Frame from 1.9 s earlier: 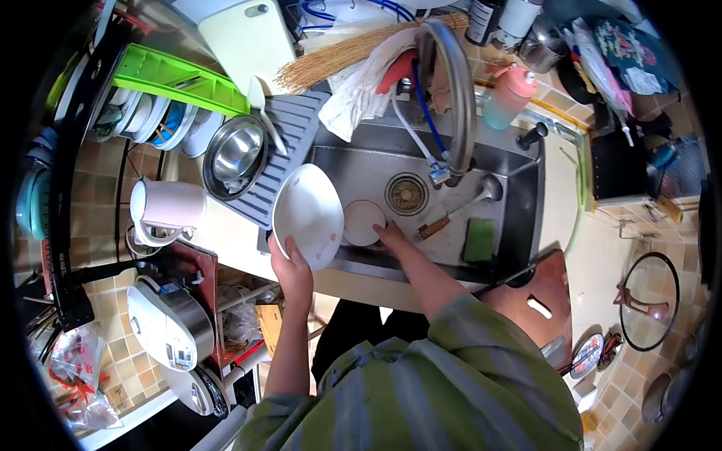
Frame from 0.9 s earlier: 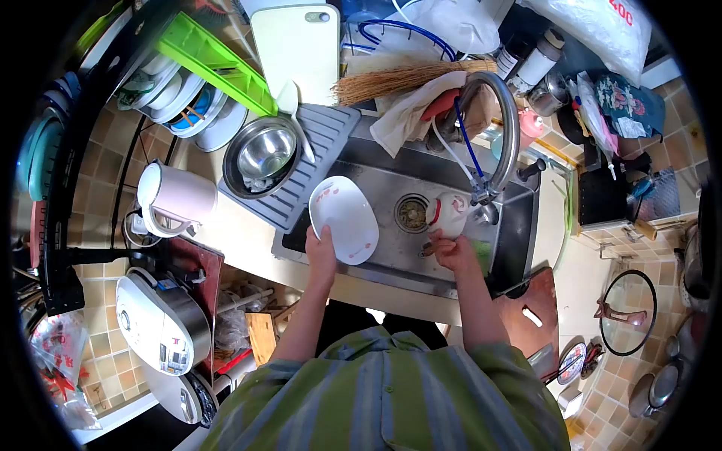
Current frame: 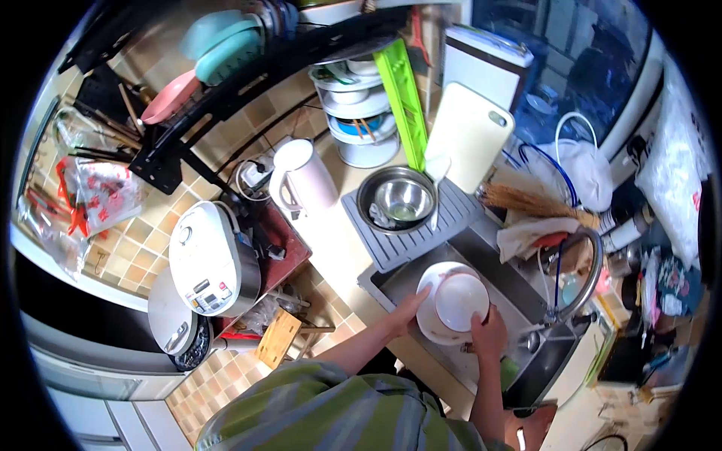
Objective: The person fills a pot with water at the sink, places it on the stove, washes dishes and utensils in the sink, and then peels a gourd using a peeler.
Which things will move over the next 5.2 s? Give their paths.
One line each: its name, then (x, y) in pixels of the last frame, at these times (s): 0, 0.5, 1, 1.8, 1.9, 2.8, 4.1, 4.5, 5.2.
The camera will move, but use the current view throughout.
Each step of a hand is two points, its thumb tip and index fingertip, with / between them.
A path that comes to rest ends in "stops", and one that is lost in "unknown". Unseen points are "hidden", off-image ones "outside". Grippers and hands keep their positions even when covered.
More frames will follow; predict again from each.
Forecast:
white shallow dish with pink flowers: (440, 302) (482, 313) (470, 324) (413, 230) (402, 217) (393, 207) stops
small white bowl with pink rim: (461, 301) (497, 322) (489, 334) (434, 232) (422, 215) (395, 189) hidden hidden hidden
large steel basin: (396, 201) (396, 201) (396, 201) (335, 237) (325, 248) (354, 252) (338, 243) (351, 253) (344, 272)
small steel bowl: (404, 198) (404, 198) (404, 198) (339, 247) (330, 257) (374, 263) (405, 186) stops
left hand: (427, 285)/(439, 297) (484, 293)/(473, 294) (394, 241)/(394, 247) (304, 260)/(307, 257) (297, 273)/(301, 269) (330, 276)/(331, 271) (315, 277)/(315, 268) (326, 289)/(327, 285) (324, 308)/(323, 305)
right hand: (478, 317)/(490, 299) (479, 330)/(461, 318) (475, 342)/(457, 332) (435, 248)/(441, 239) (422, 233)/(428, 222) (349, 286)/(355, 276) (512, 333)/(505, 325) (564, 279)/(560, 277) (563, 264)/(560, 263)

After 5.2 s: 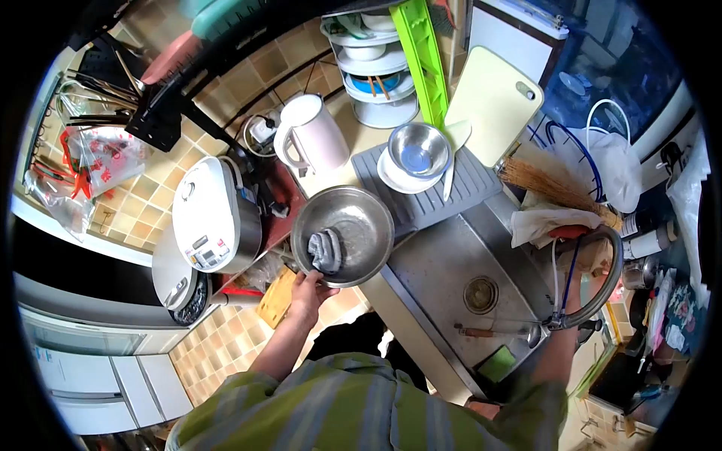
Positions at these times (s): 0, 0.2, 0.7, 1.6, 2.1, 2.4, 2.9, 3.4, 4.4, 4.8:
large steel basin: (342, 237) (348, 227) (364, 211) (347, 212) (352, 193) stops
left hand: (318, 273)/(318, 269) (322, 264)/(324, 262) (334, 246)/(336, 243) (325, 245)/(332, 241) (345, 222)/(352, 221) (339, 224)/(344, 228) (406, 287)/(411, 278) (446, 314)/(450, 310) (482, 345)/(485, 334) (485, 346)/(478, 342)
right hand: (578, 261)/(575, 259) (555, 309)/(550, 298) (472, 338)/(478, 333) (455, 349)/(460, 343) (452, 343)/(455, 338) (477, 336)/(475, 322) (473, 370)/(485, 363) outside outside (462, 438)/(468, 434)

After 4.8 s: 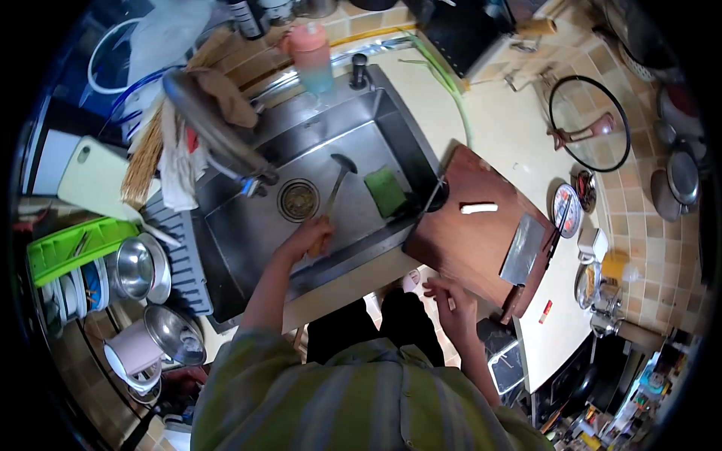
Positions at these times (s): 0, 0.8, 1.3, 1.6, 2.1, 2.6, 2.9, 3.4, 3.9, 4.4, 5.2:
steel ladle with wooden handle: (333, 198) (269, 257) (305, 261) (295, 249) (270, 245) (288, 231) (298, 214) (311, 202) (310, 205) (311, 231) (321, 200)
green scouring pad: (386, 191) (380, 192) (300, 233) (291, 207) (363, 192) (369, 187) stops
left hand: (333, 227)/(328, 234) (268, 276)/(295, 286) (296, 246)/(316, 257) (290, 250)/(311, 264) (269, 255)/(286, 264) (285, 245)/(302, 252) (292, 213)/(306, 214) (309, 177)/(318, 179) (307, 203)/(312, 212) (311, 236)/(312, 255) (315, 173)/(315, 173)
right hand: (438, 290)/(433, 283) (380, 189)/(384, 169) (294, 231)/(298, 240) (286, 195)/(282, 219) (356, 163)/(363, 149) (253, 99)/(241, 94) (273, 111)/(264, 107) (302, 188)/(300, 189) (286, 188)/(283, 193) (304, 212)/(308, 206) (347, 195)/(343, 198)

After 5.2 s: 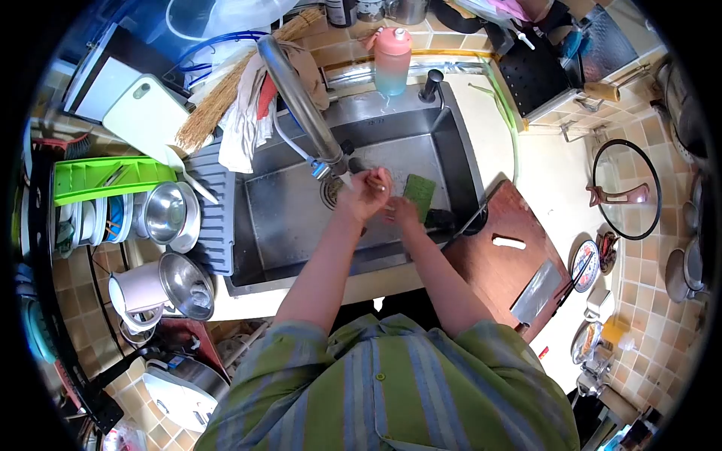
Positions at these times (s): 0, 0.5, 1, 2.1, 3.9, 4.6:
steel ladle with wooden handle: (370, 197) (350, 202) (331, 233) (287, 254) hidden outside
left hand: (371, 171)/(372, 171) (347, 197)/(354, 197) (320, 246)/(335, 236) (290, 292)/(281, 273) (319, 235)/(316, 234) outside
right hand: (392, 199)/(387, 200) (368, 233)/(369, 233) (354, 192)/(349, 189) (316, 88)/(320, 84) (474, 439)/(481, 434) outside

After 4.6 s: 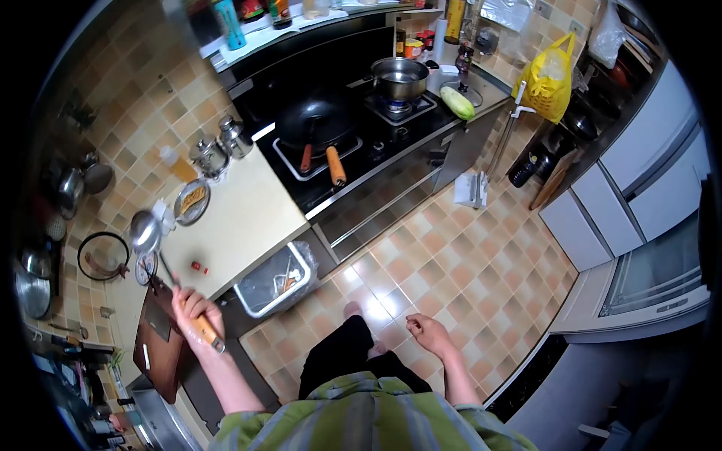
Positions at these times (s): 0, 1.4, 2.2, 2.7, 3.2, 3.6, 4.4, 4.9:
steel ladle with wooden handle: (169, 276) (421, 75) (420, 77) (420, 77) (420, 77) hidden hidden hidden
pale green gourd: (457, 103) (460, 90) (461, 110) (407, 200) (386, 390) (309, 427) (183, 373) (162, 356)
left hand: (174, 292)/(174, 273) (432, 67)/(429, 68) (438, 83)/(432, 89) (426, 197)/(401, 206) (390, 416)/(365, 395) outside/(282, 429) (158, 375)/(167, 364) (146, 355)/(147, 357)
right hand: (409, 325)/(410, 319) (467, 87)/(467, 82) (467, 95)/(460, 103) (429, 176)/(414, 186) (353, 343)/(340, 351) (243, 344)/(241, 344) (200, 292)/(201, 289) (168, 335)/(162, 314)

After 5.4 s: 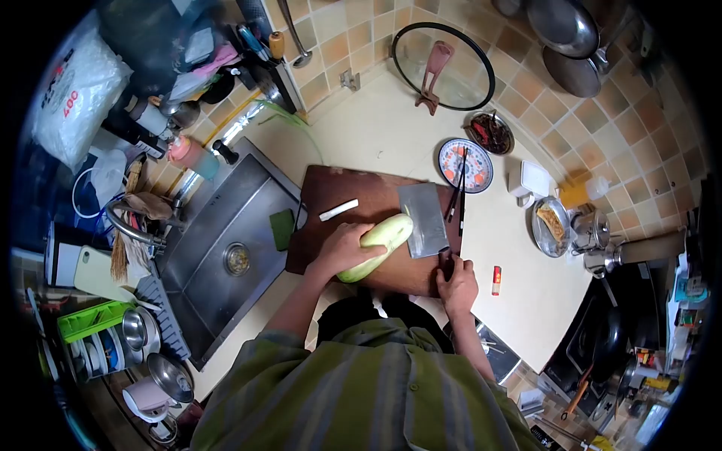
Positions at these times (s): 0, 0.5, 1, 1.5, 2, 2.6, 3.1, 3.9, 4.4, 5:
pale green gourd: (376, 247) (374, 248) (374, 248) (374, 248) (384, 239) (369, 224) stops
white scallion piece: (338, 210) (343, 207) (328, 189) (331, 183) (324, 186) stops
cleaver with wooden handle: (425, 227) (427, 224) (427, 224) (427, 222) (428, 219) (425, 208) stops
left hand: (381, 248)/(370, 225) (340, 217)/(335, 210) (326, 189)/(332, 193) (332, 189)/(328, 177) (402, 277)/(397, 229) (381, 250)/(365, 207) (381, 245)/(357, 207) (384, 245)/(359, 209) stops
right hand: (441, 273)/(455, 257) (443, 272)/(456, 254) (443, 271)/(457, 254) (446, 272)/(460, 253) (446, 268)/(461, 252) (450, 259)/(460, 252) (471, 251)/(472, 248) (469, 256)/(465, 264) (468, 258)/(464, 274) (454, 266)/(460, 276)

